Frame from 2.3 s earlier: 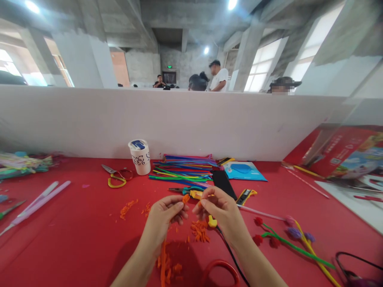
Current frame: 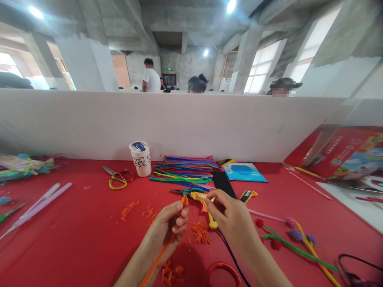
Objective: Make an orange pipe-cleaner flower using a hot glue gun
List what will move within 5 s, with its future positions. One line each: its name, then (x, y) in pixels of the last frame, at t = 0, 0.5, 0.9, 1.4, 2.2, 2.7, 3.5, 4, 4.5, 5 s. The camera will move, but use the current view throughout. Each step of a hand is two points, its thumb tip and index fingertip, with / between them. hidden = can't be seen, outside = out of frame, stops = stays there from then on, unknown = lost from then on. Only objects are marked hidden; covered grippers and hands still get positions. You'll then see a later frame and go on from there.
orange pipe-cleaner flower with stem: (184, 203) (182, 202) (176, 197) (172, 195) (173, 196) (173, 196) (169, 192) (174, 194) (181, 200) (185, 203)
yellow hot glue gun: (202, 199) (207, 202) (218, 182) (209, 204) (202, 205) (199, 206) (212, 194) (211, 200) stops
left hand: (184, 205)/(182, 212) (181, 204)/(176, 212) (174, 199)/(173, 205) (169, 198)/(172, 198) (171, 199)/(174, 200) (171, 199)/(172, 199) (170, 195)/(170, 199) (175, 197)/(173, 194) (181, 202)/(182, 206) (184, 204)/(184, 206)
right hand: (207, 200)/(208, 205) (207, 206)/(213, 214) (221, 193)/(217, 195) (206, 209)/(208, 219) (200, 209)/(211, 222) (199, 210)/(212, 222) (206, 203)/(208, 215) (209, 204)/(212, 208) (194, 205)/(192, 210) (204, 201)/(198, 201)

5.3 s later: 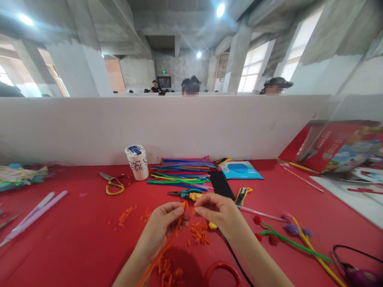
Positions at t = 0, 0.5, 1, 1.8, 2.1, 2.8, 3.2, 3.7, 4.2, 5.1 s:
orange pipe-cleaner flower with stem: (184, 206) (188, 209) (189, 209) (187, 213) (189, 215) (187, 212) (187, 211) (185, 209) (181, 207) (186, 223)
left hand: (185, 208)/(187, 213) (190, 213)/(193, 213) (191, 214)/(193, 213) (188, 218)/(189, 215) (189, 221)/(189, 216) (188, 219)/(188, 215) (188, 217)/(188, 214) (186, 214)/(187, 214) (182, 211)/(183, 210) (186, 230)/(191, 219)
right hand: (196, 208)/(195, 208) (195, 210)/(192, 213) (196, 208)/(195, 211) (199, 222)/(194, 220) (200, 224)/(194, 224) (197, 219)/(191, 218) (195, 216)/(191, 217) (197, 212)/(197, 212) (205, 198)/(208, 215) (183, 227)/(187, 236)

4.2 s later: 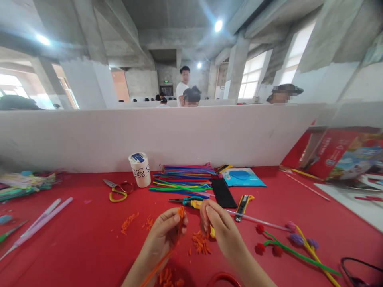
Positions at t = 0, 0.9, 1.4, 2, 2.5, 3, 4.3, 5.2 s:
orange pipe-cleaner flower with stem: (181, 214) (186, 229) (190, 239) (188, 236) (184, 216) (173, 202) (167, 202) (169, 203)
yellow hot glue gun: (197, 205) (197, 205) (197, 205) (197, 205) (197, 205) (206, 210) hidden (207, 226)
left hand: (182, 218)/(184, 217) (186, 237)/(191, 225) (193, 244)/(198, 237) (191, 243)/(194, 235) (187, 222)/(192, 221) (176, 208)/(179, 214) (170, 207)/(170, 207) (173, 209)/(172, 215)
right hand: (205, 205)/(208, 222) (183, 233)/(187, 243) (187, 242)/(192, 254) (184, 245)/(192, 261) (183, 232)/(185, 251) (210, 207)/(214, 218) unknown

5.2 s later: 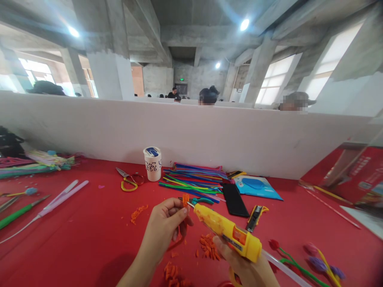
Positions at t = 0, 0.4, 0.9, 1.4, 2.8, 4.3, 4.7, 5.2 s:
orange pipe-cleaner flower with stem: (186, 201) (186, 201) (186, 201) (186, 201) (190, 203) (205, 220) stops
yellow hot glue gun: (227, 231) (228, 231) (229, 232) (229, 231) (223, 218) stops
left hand: (190, 207)/(187, 213) (190, 207)/(189, 215) (191, 208)/(190, 215) (191, 207)/(189, 215) (191, 210)/(190, 213) (204, 228)/(207, 231) (205, 226)/(207, 235) (205, 223)/(206, 232)
right hand: (213, 232)/(215, 243) (213, 234)/(216, 245) (214, 235)/(216, 246) (211, 234)/(215, 247) (203, 237)/(202, 241) (213, 222)/(211, 226) (211, 223)/(211, 226) (213, 228)/(206, 222)

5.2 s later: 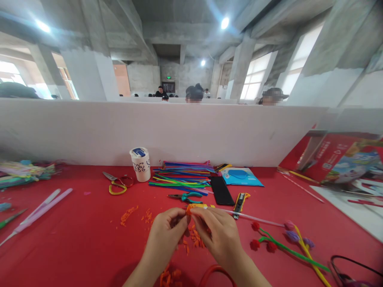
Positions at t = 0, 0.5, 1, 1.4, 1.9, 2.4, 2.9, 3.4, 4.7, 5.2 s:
orange pipe-cleaner flower with stem: (189, 212) (185, 206) (186, 206) (187, 210) (185, 207) (179, 203) (173, 198) stops
yellow hot glue gun: (200, 206) (200, 206) (200, 206) (200, 206) (200, 206) (206, 212) (218, 187) (218, 218) hidden (216, 220)
left hand: (189, 215)/(191, 224) (184, 209)/(185, 214) (184, 211)/(186, 215) (186, 216)/(189, 222) (184, 212)/(185, 219) (177, 205)/(179, 213) (172, 202)/(176, 210) stops
right hand: (196, 218)/(190, 214) (199, 214)/(194, 214) (198, 219)/(191, 214) (196, 221)/(190, 212) (201, 213)/(197, 208) (208, 217)/(213, 221) (219, 199)/(214, 198) (206, 222)/(208, 225) unknown

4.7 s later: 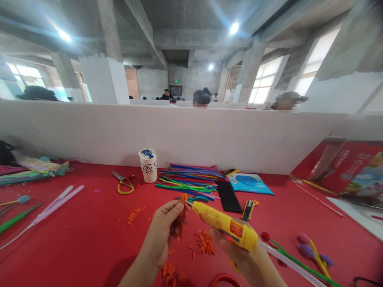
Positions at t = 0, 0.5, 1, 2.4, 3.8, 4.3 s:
orange pipe-cleaner flower with stem: (184, 200) (184, 200) (176, 194) (193, 208) (199, 214) (198, 214)
yellow hot glue gun: hidden (226, 225) hidden (215, 213) stops
left hand: (183, 204)/(184, 213) (183, 204)/(185, 211) (176, 198)/(180, 204) (193, 211)/(195, 223) (199, 216)/(198, 232) (199, 217)/(199, 231)

